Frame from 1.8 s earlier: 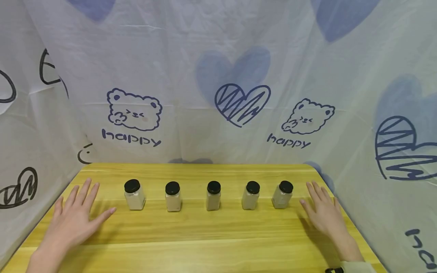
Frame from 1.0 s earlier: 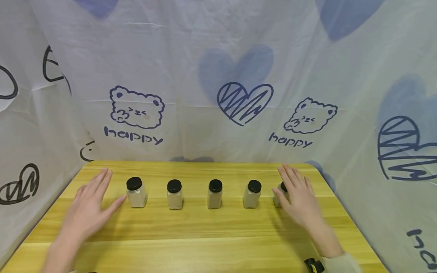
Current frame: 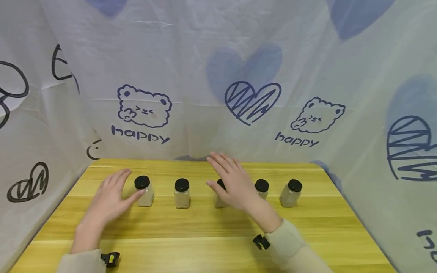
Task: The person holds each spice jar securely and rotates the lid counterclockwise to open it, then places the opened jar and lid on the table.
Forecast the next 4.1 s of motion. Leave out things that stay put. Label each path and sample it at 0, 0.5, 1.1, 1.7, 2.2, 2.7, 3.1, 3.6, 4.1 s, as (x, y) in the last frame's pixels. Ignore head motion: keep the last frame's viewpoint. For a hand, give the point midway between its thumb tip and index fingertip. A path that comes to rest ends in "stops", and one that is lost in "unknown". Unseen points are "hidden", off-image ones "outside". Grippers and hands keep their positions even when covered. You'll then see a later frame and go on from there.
right hand: (207, 168) (175, 171) (150, 175) (141, 178) stops

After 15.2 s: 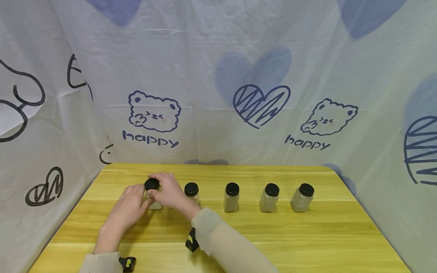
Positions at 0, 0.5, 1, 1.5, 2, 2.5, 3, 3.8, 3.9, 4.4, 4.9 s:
black spice jar lid: (152, 184) (153, 181) (157, 182) (162, 195) (159, 215) (156, 227) (155, 234) (158, 235) stops
right hand: (150, 180) (151, 177) (156, 179) (161, 193) (160, 211) (158, 224) (156, 230) (166, 210) (171, 204) (198, 182) (196, 181)

